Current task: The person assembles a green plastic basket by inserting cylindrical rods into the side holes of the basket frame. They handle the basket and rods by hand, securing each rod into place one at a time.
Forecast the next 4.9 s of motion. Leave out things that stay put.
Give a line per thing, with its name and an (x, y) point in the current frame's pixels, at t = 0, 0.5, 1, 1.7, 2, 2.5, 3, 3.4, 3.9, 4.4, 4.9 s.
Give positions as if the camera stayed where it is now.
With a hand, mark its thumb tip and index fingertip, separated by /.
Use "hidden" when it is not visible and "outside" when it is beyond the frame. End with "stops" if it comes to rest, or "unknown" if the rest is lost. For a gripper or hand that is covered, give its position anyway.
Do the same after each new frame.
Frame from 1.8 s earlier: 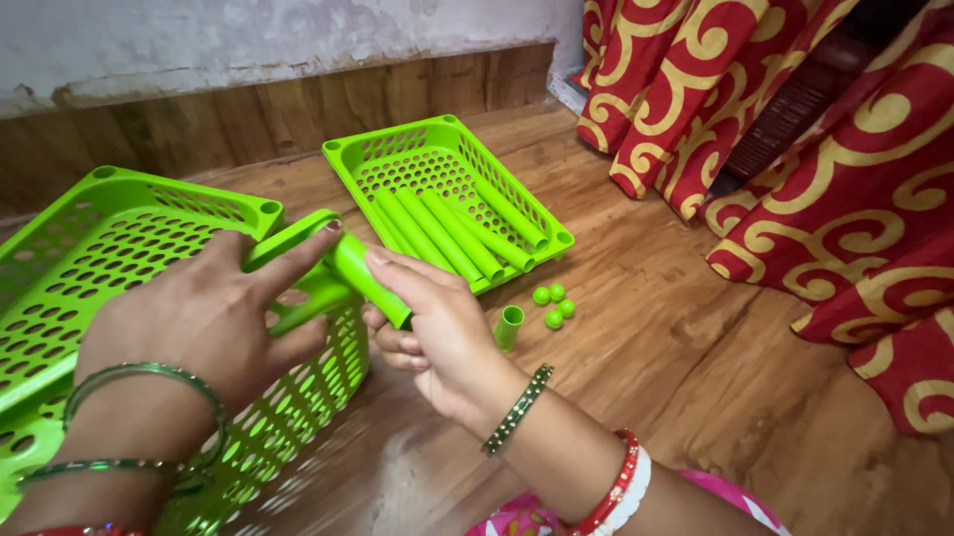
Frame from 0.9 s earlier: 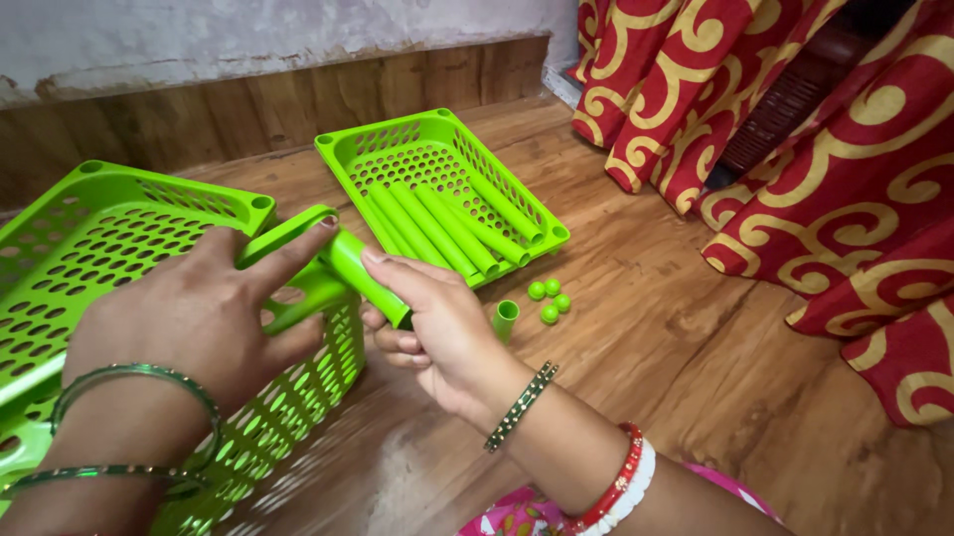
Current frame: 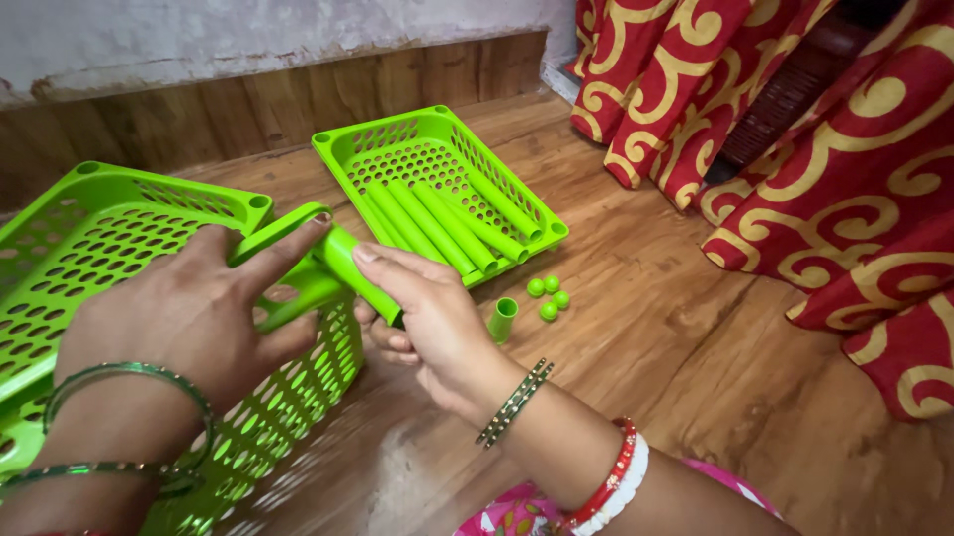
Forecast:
right hand: (369, 257)/(346, 257) (341, 291)/(343, 218) (369, 253)/(357, 244) (370, 267)/(352, 268) (340, 299)/(356, 226) (352, 272)/(355, 236) (329, 301)/(346, 222) (339, 287)/(351, 218) (346, 260)/(367, 211) (339, 275)/(345, 221) (362, 259)/(341, 260)

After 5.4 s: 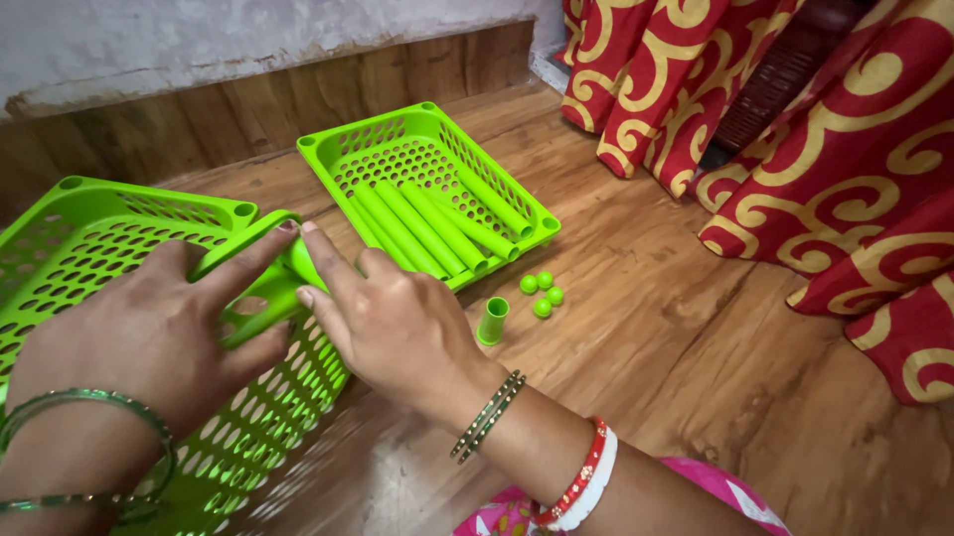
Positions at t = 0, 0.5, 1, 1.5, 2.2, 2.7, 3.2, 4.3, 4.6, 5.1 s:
green perforated plastic basket: (246, 409) (251, 409) (251, 412) (248, 409) (249, 411) (249, 408) (256, 410) outside outside outside
short green plastic leg tube: (310, 268) (334, 281) (337, 288) (317, 271) (336, 287) (326, 271) (341, 286) outside outside hidden
right hand: (307, 301)/(308, 225) (320, 265)/(308, 242) (333, 261)/(322, 257) (310, 300)/(317, 232) (335, 260)/(317, 270) (314, 289)/(323, 228) (345, 267)/(321, 258) outside outside (21, 314)/outside

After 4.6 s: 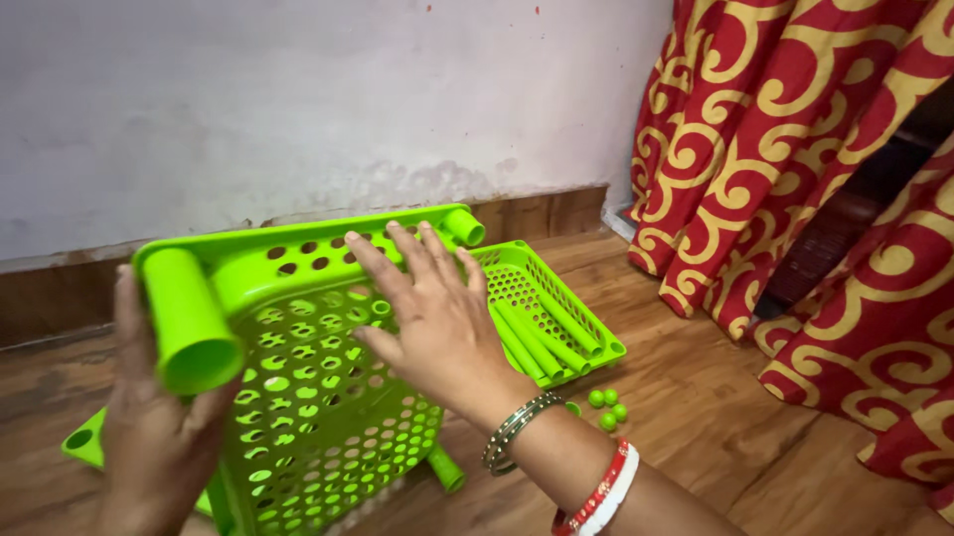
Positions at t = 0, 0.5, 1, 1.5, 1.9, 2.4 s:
short green plastic leg tube: (188, 320) (149, 383) (162, 351) (184, 358) (205, 358) (200, 364)
left hand: (239, 358)/(116, 275) (178, 391)/(107, 336) (174, 372)/(175, 331) (201, 352)/(189, 298) (260, 341)/(185, 277) (472, 358)/(431, 284)
right hand: (356, 332)/(347, 235) (363, 344)/(322, 260) (367, 329)/(330, 258) (365, 340)/(346, 259) (374, 364)/(368, 278) (468, 356)/(471, 291)

